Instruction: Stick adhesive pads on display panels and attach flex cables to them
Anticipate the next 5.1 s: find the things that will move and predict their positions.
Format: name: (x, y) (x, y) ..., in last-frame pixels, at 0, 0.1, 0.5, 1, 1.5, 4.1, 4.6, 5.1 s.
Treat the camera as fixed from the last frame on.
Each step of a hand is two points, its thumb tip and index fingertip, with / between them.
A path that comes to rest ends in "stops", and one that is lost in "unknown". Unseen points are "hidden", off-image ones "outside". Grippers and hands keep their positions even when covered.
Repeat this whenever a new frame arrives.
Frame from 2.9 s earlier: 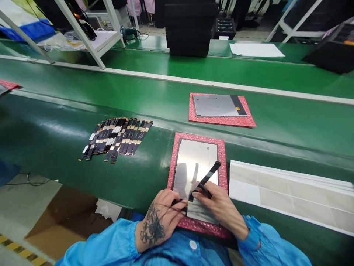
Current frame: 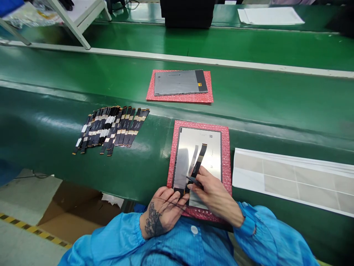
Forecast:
display panel on pink bubble wrap: (199, 166) (199, 166) (199, 166) (199, 166) (199, 170) (285, 64) stops
display panel on pink bubble wrap: (180, 84) (180, 84) (180, 84) (180, 84) (180, 84) (119, 10) hidden (193, 171)
black tweezers: hidden hidden (195, 181) (201, 178) (257, 214) (283, 181) (292, 209) (302, 239)
black flex cable: (197, 166) (197, 166) (197, 167) (193, 169) (193, 170) (275, 53) stops
left hand: (183, 204)/(188, 196) (184, 204)/(188, 195) (181, 205)/(188, 196) (180, 203)/(188, 193) (183, 204)/(191, 193) outside unknown

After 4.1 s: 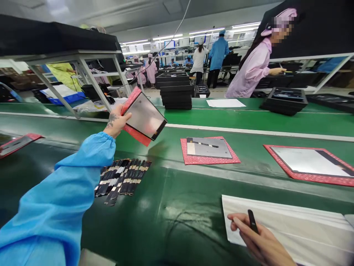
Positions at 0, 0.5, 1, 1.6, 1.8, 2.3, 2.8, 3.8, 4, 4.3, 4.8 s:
display panel on pink bubble wrap: (143, 117) outside (188, 223) (188, 215) stops
black tweezers: (253, 223) (271, 257) outside (288, 232) (286, 229) (281, 225) outside (245, 261) (245, 259) (246, 262) (246, 263)
grey adhesive pad: (241, 207) (241, 207) (241, 207) hidden hidden hidden (216, 248) (201, 253) stops
left hand: (132, 114)/(130, 112) (179, 191)/(177, 174) (180, 180)/(180, 173) (257, 244)/(256, 210) unknown

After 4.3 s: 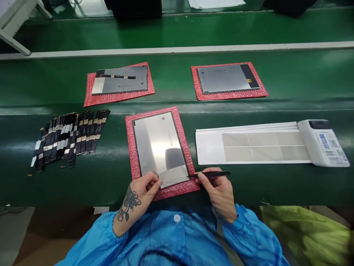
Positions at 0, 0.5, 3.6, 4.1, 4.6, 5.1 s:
black tweezers: (210, 174) (210, 175) hidden hidden (139, 166) (161, 163)
black flex cable: hidden hidden hidden hidden (131, 148) (163, 151)
grey adhesive pad: (174, 176) (174, 175) (160, 181) stops
left hand: (161, 180)/(158, 189) (161, 181)/(158, 189) (99, 144)/(97, 144) (70, 145)/(69, 150) (123, 169)/(130, 177) (145, 185)/(154, 177)

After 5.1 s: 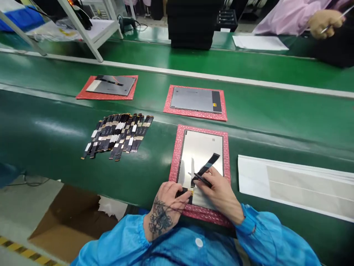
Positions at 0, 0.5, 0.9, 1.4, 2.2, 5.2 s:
display panel on pink bubble wrap: (201, 169) (201, 169) (201, 169) (201, 169) (200, 171) (187, 94)
black tweezers: (202, 180) (199, 184) (198, 184) (197, 184) (237, 186) (350, 196)
black flex cable: (206, 168) (199, 169) (198, 168) (198, 168) (193, 170) (185, 90)
left hand: (185, 198)/(191, 192) (180, 199)/(190, 195) (183, 199)/(189, 195) (183, 201)/(190, 196) (182, 203)/(189, 192) (256, 162)/(263, 150)
right hand: (197, 179)/(196, 184) (193, 185)/(193, 191) (193, 185)/(192, 191) (193, 185)/(194, 193) (225, 180)/(224, 168) (334, 186)/(327, 187)

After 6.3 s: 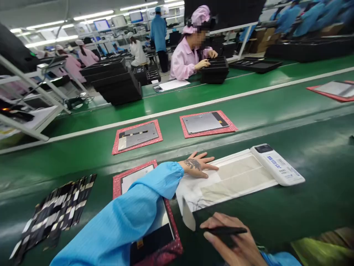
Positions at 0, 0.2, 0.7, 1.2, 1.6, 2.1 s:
black tweezers: (219, 205) (213, 214) (182, 227) (189, 224) (194, 230) (194, 231)
grey adhesive pad: (185, 214) (179, 224) (149, 238) (157, 236) stops
left hand: (211, 174)/(218, 168) (195, 174)/(199, 164) (125, 246)/(132, 251) (139, 251)/(138, 263) (141, 251)/(142, 265) (142, 251)/(143, 263)

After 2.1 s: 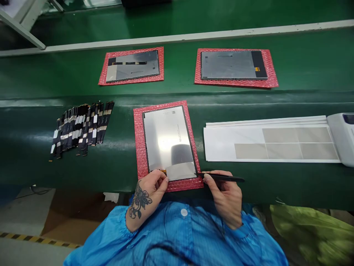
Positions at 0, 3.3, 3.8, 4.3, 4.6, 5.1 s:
black tweezers: (221, 177) (162, 151) (169, 161) stops
black flex cable: hidden (161, 135) (172, 143) stops
grey adhesive pad: (181, 171) (158, 169) stops
left hand: (165, 177)/(165, 184) (155, 160)/(157, 163) (157, 177)/(161, 172) (156, 178)/(161, 177) stops
right hand: (206, 175)/(207, 173) (149, 161)/(155, 163) (167, 162)/(165, 168) (166, 164)/(166, 171) stops

